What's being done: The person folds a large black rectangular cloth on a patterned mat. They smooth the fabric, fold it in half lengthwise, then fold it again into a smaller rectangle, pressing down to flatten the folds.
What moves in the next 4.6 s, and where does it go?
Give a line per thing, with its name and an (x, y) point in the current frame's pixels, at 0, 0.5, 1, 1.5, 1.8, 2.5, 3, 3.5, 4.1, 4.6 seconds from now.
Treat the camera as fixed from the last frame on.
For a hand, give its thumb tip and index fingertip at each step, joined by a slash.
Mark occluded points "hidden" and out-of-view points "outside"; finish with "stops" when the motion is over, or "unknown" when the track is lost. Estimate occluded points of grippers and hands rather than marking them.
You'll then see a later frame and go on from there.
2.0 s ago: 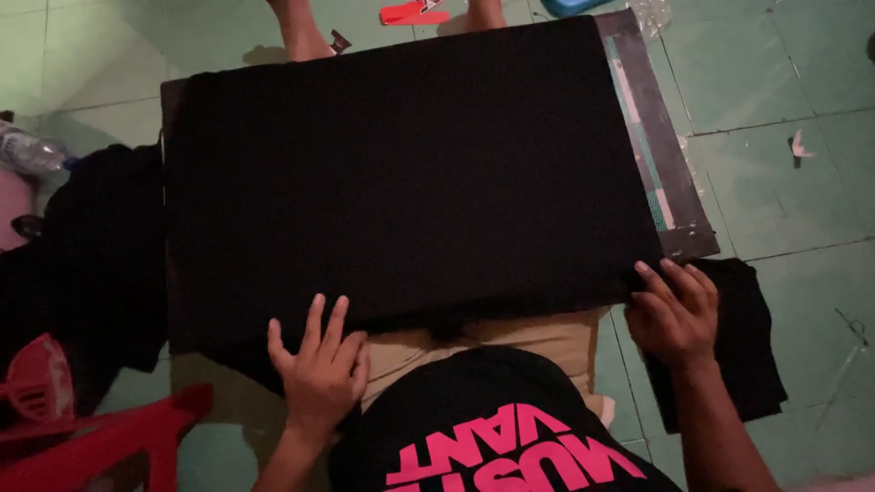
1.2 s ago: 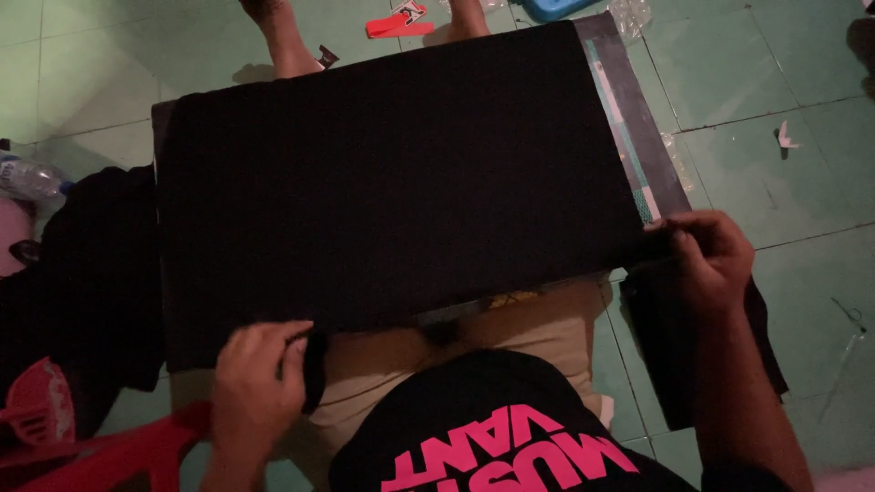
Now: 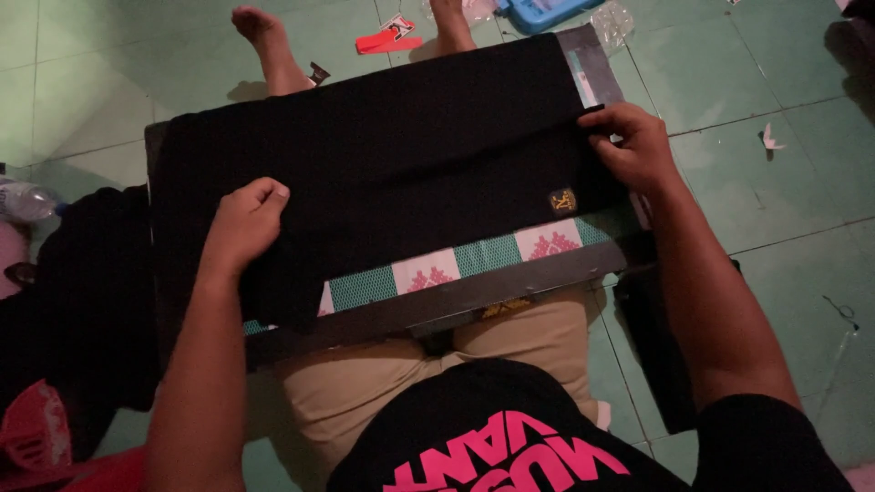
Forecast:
black T-shirt with small gold label: (387, 167) (386, 169) (384, 169) (375, 176) (377, 178) (339, 201) (355, 196) (363, 190) (368, 186) (370, 184)
left hand: (281, 194)/(292, 203) (287, 191)/(294, 199) (292, 193)/(284, 194) (255, 200)/(238, 205) (188, 284)/(185, 268) (236, 340)/(199, 306) (172, 307)/(174, 303) (166, 299)/(160, 303) (164, 302)/(155, 314) (158, 314)/(155, 310)
right hand: (596, 136)/(584, 117) (585, 139)/(572, 120) (563, 154)/(559, 122) (518, 197)/(523, 138) (385, 285)/(366, 261) (213, 171)/(175, 154) (217, 157)/(162, 148) (234, 144)/(170, 129) (224, 153)/(171, 133) (240, 155)/(181, 139)

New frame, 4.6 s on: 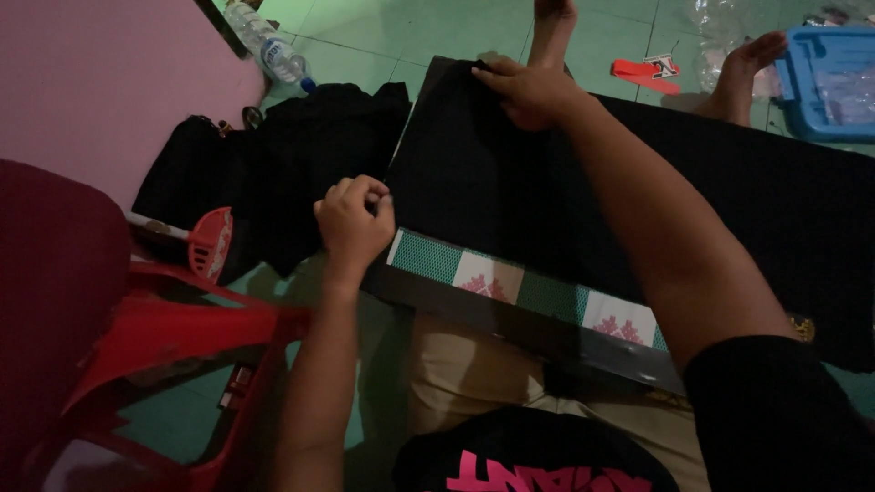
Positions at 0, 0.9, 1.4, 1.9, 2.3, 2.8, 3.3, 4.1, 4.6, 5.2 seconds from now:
left hand: (384, 198)/(383, 194) (381, 205)/(376, 202) (385, 199)/(374, 202) (391, 201)/(382, 174) (426, 151)/(411, 147) (425, 144)/(412, 143) (424, 148)/(409, 149) (450, 121)/(443, 103) (476, 115)/(463, 77) (478, 99)/(470, 67)
right hand: (508, 104)/(473, 66) (508, 93)/(474, 39) (504, 98)/(477, 43) (502, 99)/(470, 60) (505, 104)/(473, 59) (507, 98)/(476, 48) (497, 97)/(475, 55) (533, 103)/(551, 42) (559, 99)/(565, 93) (556, 101)/(563, 94)

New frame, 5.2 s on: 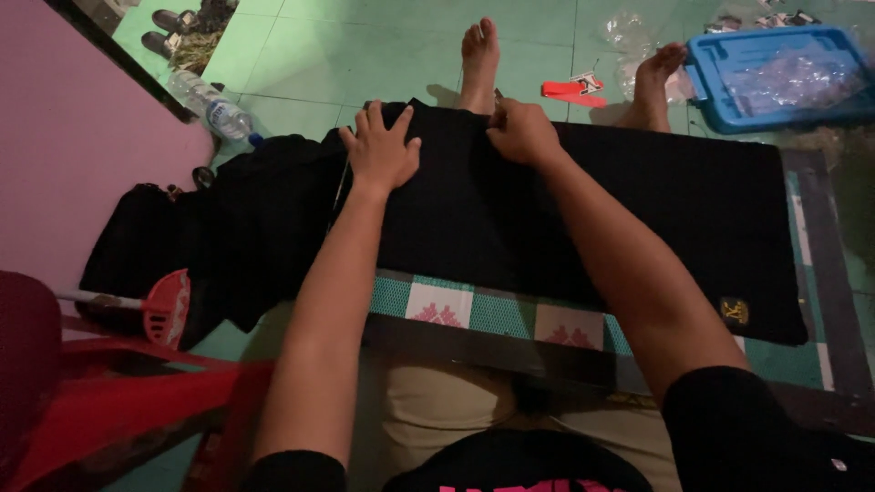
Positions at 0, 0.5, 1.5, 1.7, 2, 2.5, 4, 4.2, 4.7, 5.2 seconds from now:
black T-shirt with small gold label: (561, 209) (559, 214) (548, 201) stops
left hand: (417, 140)/(406, 111) (426, 134)/(413, 102) (516, 189)/(498, 189) (519, 193)/(498, 191) (517, 189)/(501, 186) (519, 188)/(498, 181) (588, 277)/(589, 207) (548, 260)/(541, 196) (518, 273)/(520, 194) (501, 257)/(498, 190)
right hand: (488, 133)/(494, 126) (518, 131)/(523, 124) (757, 226)/(761, 222) (780, 220)/(781, 210) (796, 212)/(791, 205) (781, 218)/(768, 216) (672, 301)/(694, 220) (673, 300)/(693, 215) (675, 301)/(696, 216) (679, 304)/(704, 216)

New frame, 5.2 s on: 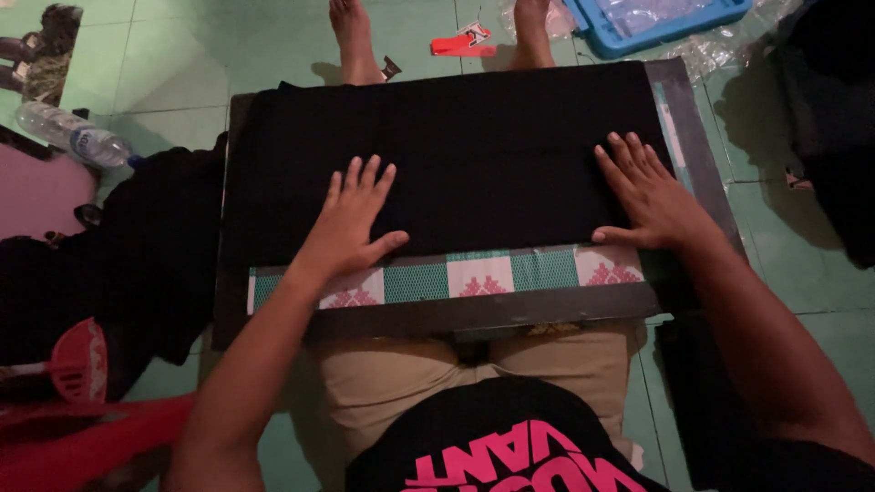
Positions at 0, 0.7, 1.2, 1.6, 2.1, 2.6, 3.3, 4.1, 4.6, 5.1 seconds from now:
black T-shirt with small gold label: (451, 164) (451, 165) (451, 165) (451, 165) (444, 166) (450, 167) (448, 168) (452, 171) (461, 179) (462, 182)
left hand: (410, 236)/(392, 169) (286, 272)/(245, 231) (277, 273)/(283, 251) (410, 268)/(419, 240) (344, 262)/(350, 234) (249, 266)/(259, 245) (238, 268)/(251, 247) (240, 281)/(249, 268) (244, 313)/(252, 285) (246, 317)/(253, 289)
right hand: (590, 240)/(597, 151) (648, 242)/(656, 183) (668, 233)/(657, 222) (673, 234)/(653, 216) (669, 237)/(659, 227) (662, 239)/(655, 220) (641, 239)/(633, 202) (677, 279)/(653, 219) (674, 279)/(658, 233) (678, 286)/(661, 240)

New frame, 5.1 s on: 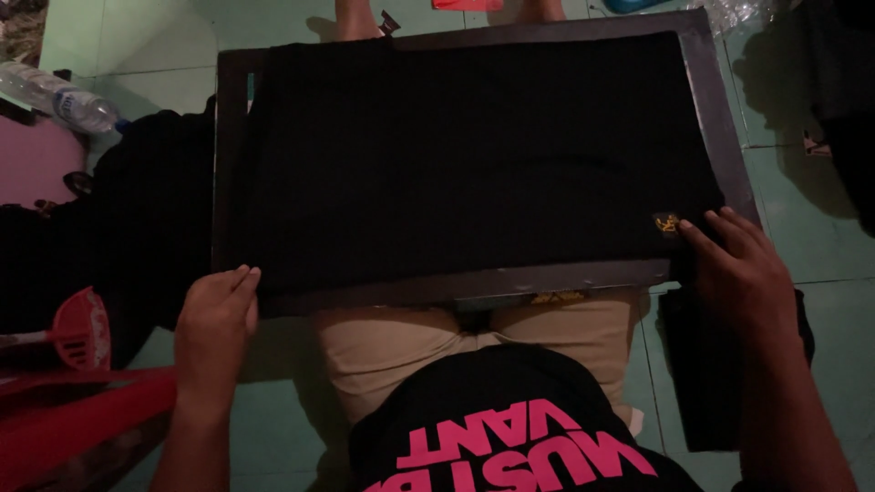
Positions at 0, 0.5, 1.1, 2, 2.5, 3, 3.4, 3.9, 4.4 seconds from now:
black T-shirt with small gold label: (476, 160) (471, 159) (456, 164) (476, 159) (471, 158) (479, 159) (470, 157) (469, 158) (461, 161)
left hand: (250, 301)/(256, 273) (292, 297)/(293, 256) (519, 268)/(507, 178) (433, 230)/(409, 176) (273, 191)/(248, 205) (266, 189)/(240, 205) (252, 188)/(244, 179) (275, 235)/(248, 211) (249, 240)/(241, 211)
right hand: (699, 270)/(685, 222) (696, 260)/(696, 227) (628, 233)/(644, 148) (620, 228)/(631, 148) (617, 228)/(634, 149) (620, 231)/(636, 150) (495, 167)/(486, 129) (302, 110)/(270, 85) (293, 99)/(282, 93)

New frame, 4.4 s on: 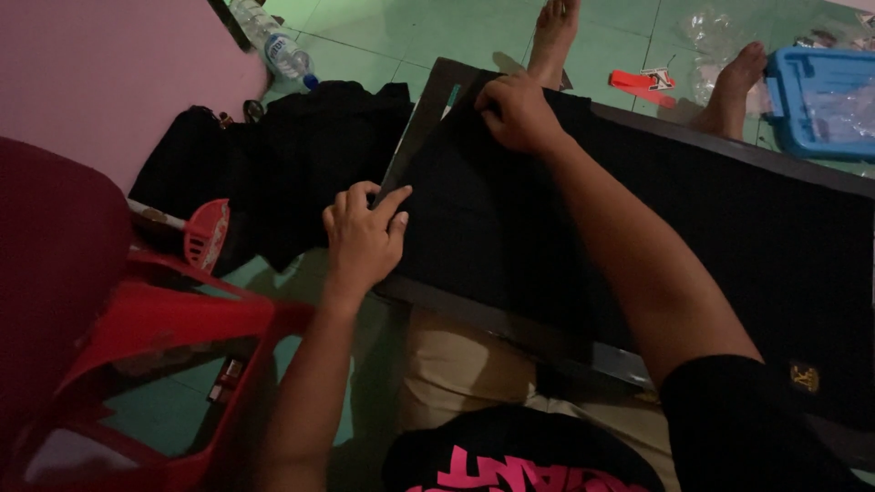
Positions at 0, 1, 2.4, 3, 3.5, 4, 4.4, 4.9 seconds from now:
black T-shirt with small gold label: (632, 228) (651, 236) (653, 240) (651, 238) (643, 234) (647, 237) (653, 250) (653, 250)
left hand: (402, 216)/(406, 189) (458, 180)/(462, 158) (487, 246)/(459, 187) (480, 186)/(461, 162) (484, 110)/(486, 95) (479, 107)/(486, 96) (452, 131)/(463, 123) (412, 242)/(418, 239)
right hand: (486, 113)/(479, 105) (552, 133)/(555, 113) (567, 158)/(577, 142) (571, 156)/(583, 141) (572, 160)/(579, 138) (574, 160)/(579, 139) (580, 168)/(576, 151) (536, 277)/(540, 274)

